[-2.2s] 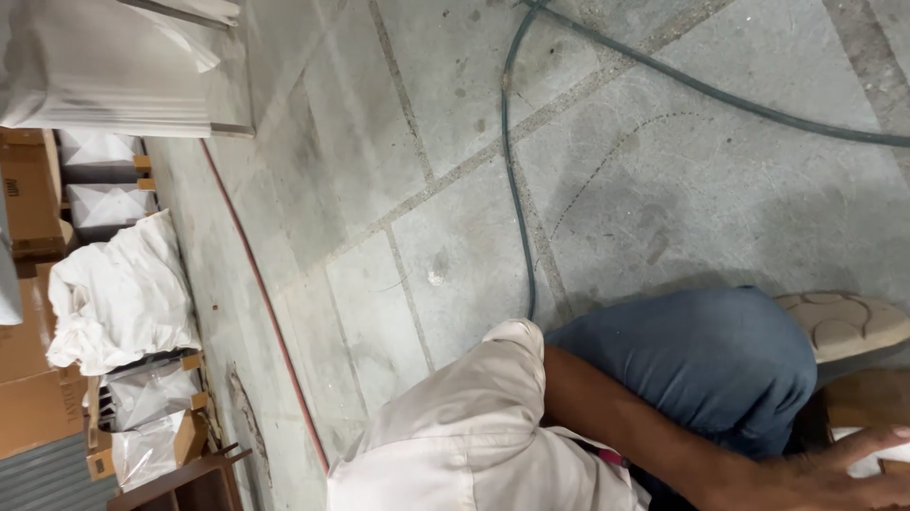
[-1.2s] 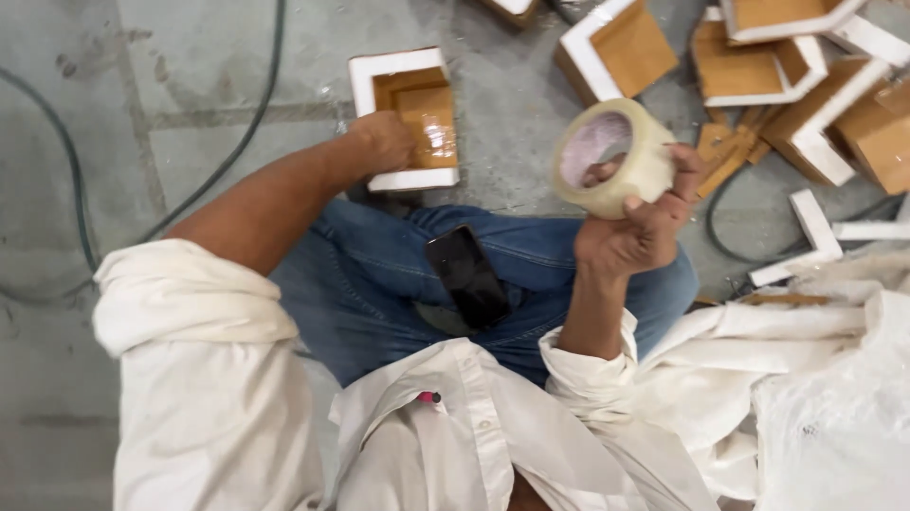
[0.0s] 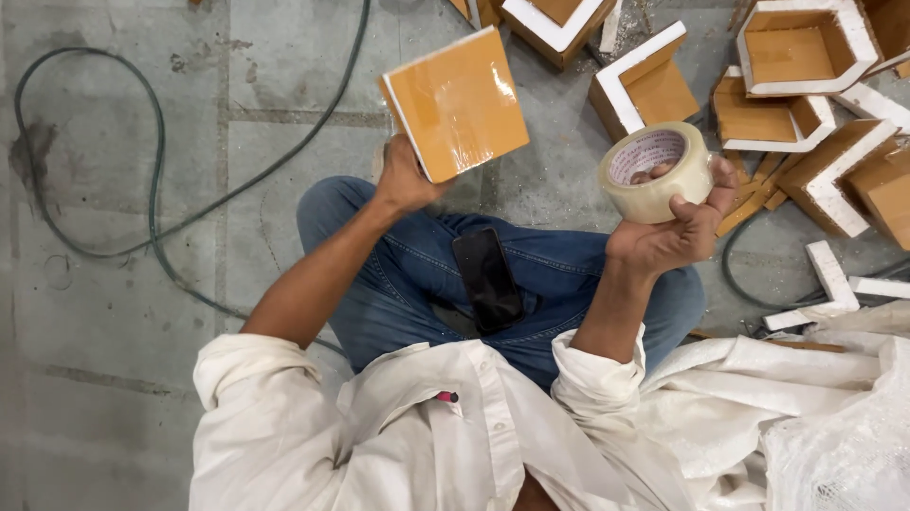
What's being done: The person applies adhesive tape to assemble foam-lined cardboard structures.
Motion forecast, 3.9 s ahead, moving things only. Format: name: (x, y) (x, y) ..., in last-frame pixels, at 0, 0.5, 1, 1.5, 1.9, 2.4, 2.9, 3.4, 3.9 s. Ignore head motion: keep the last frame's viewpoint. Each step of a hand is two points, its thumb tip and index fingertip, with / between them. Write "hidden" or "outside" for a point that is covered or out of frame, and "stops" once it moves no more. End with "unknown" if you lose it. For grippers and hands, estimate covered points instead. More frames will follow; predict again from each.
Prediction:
clear tape roll: (655, 172) (654, 166) (660, 165) (689, 151) (770, 171) (751, 162) (749, 154) (752, 150) (597, 158)
taped foam-lined cardboard corner: (458, 104) (492, 134) (508, 147) (501, 140) outside hidden hidden hidden hidden
left hand: (460, 169)/(457, 149) (473, 152)/(478, 113) (459, 129)/(483, 109) (517, 124)/(514, 103) outside outside (603, 124)/(607, 50) (460, 145)/(458, 124) (529, 191)/(534, 183)
right hand: (681, 206)/(723, 161) (679, 198)/(721, 155) (685, 197)/(728, 153) (701, 178)/(751, 142) (765, 211)/(836, 185) (756, 197)/(814, 167) (755, 181)/(807, 152) (759, 155)/(795, 135) (602, 150)/(588, 135)

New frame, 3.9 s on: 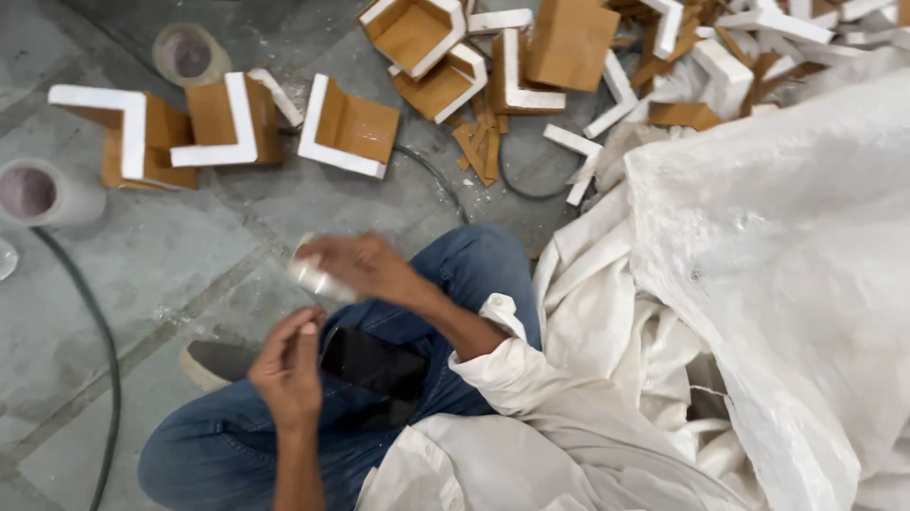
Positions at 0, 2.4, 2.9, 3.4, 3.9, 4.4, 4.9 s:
clear tape roll: (324, 270) hidden hidden (169, 379) (195, 391) (247, 448) (265, 430)
large foam-lined cardboard corner: outside outside outside outside (324, 173) (258, 324) (273, 287)
right hand: (321, 263)/(303, 258) outside outside (567, 40)/(563, 39) (385, 235)/(396, 241) (326, 328)/(340, 320) (347, 310)/(347, 283)

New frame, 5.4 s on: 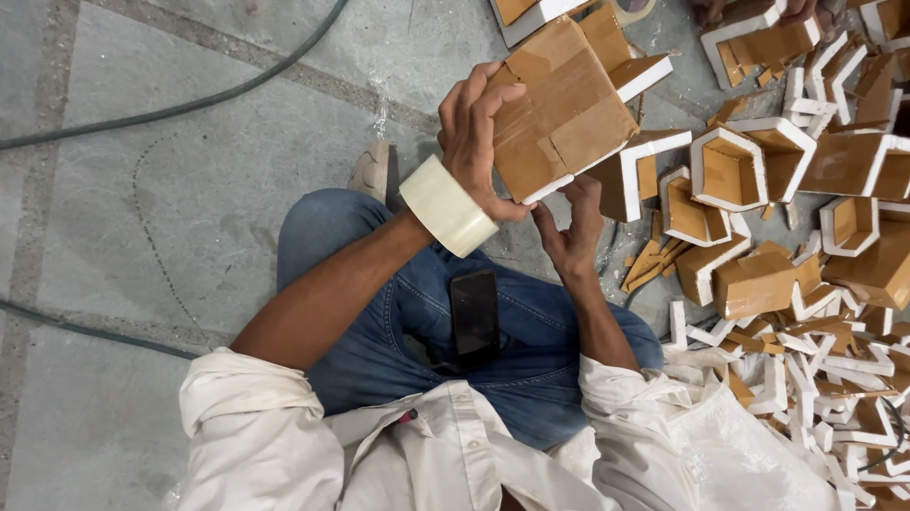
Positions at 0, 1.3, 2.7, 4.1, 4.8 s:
clear tape roll: (448, 206) (460, 185) (290, 35) (315, 64) (306, 64)
large foam-lined cardboard corner: (562, 111) (584, 96) outside outside outside
left hand: (531, 208)/(512, 87) (530, 171)/(563, 181) outside (360, 39)/outside (353, 44)/(341, 2)
right hand: (534, 205)/(558, 180) (562, 190)/(574, 154) (493, 190)/(497, 162) (536, 187)/(549, 155) (533, 190)/(547, 156)

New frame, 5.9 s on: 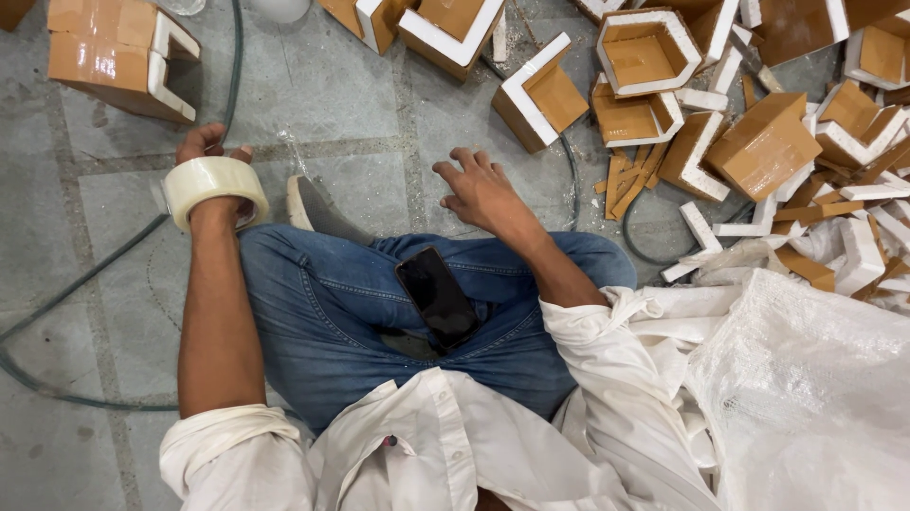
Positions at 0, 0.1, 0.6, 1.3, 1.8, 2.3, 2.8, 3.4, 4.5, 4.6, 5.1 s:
clear tape roll: (216, 192) (214, 191) (213, 189) (212, 190) (211, 194) (226, 199) (289, 217) (288, 222) (357, 243) (354, 248) (359, 234)
small cardboard corner with L-shaped foam: (539, 95) (539, 95) (539, 95) (539, 95) (539, 95) (524, 98) (429, 145) (429, 145) (429, 145) (429, 145) hidden
hexagonal foam-edged cardboard corner: (647, 53) (647, 53) (647, 53) (647, 53) (647, 53) (647, 53) (647, 53) (677, 27) (390, 152) (391, 157) (402, 154)
left hand: (250, 155)/(222, 130) (249, 155)/(222, 131) (249, 154)/(221, 129) (249, 154)/(222, 131) (249, 156)/(222, 132) (255, 154)/(230, 125) (334, 182)/(337, 148) (339, 183)/(342, 149) (381, 197)/(324, 152) (388, 208)/(329, 156) (380, 203)/(341, 158)
right hand: (445, 205)/(434, 167) (444, 205)/(434, 168) (445, 205)/(434, 168) (447, 208)/(436, 169) (452, 195)/(445, 154) (501, 130)/(513, 107) (525, 115)/(548, 98) (662, 64)/(693, 46) (416, 159)/(443, 114) (414, 162)/(440, 116) (407, 173)/(445, 125)

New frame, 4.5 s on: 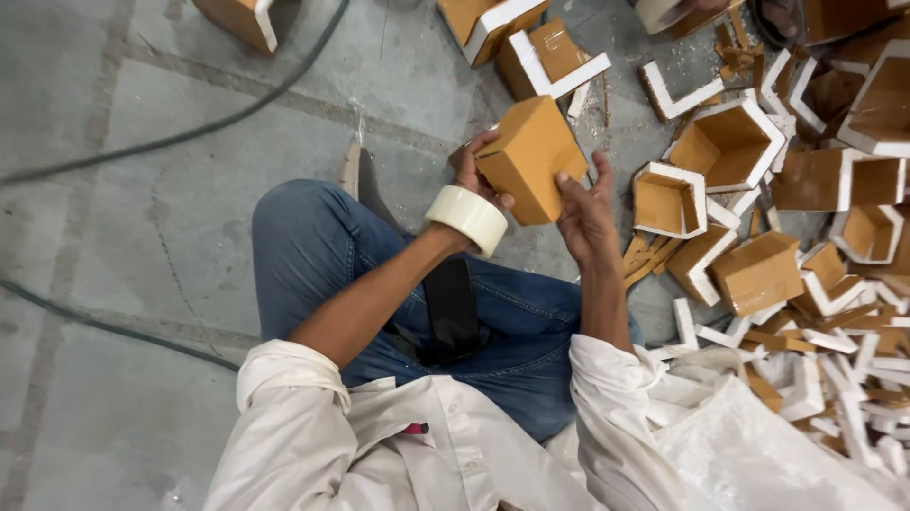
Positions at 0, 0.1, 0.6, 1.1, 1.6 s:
left hand: (512, 192)/(488, 130) (515, 204)/(495, 136) (492, 195)/(488, 140) (481, 185)/(486, 144) (479, 186)/(484, 141)
right hand: (567, 178)/(592, 153) (562, 180)/(590, 154) (547, 185)/(592, 163) (537, 181)/(543, 163) (558, 177)/(545, 164)

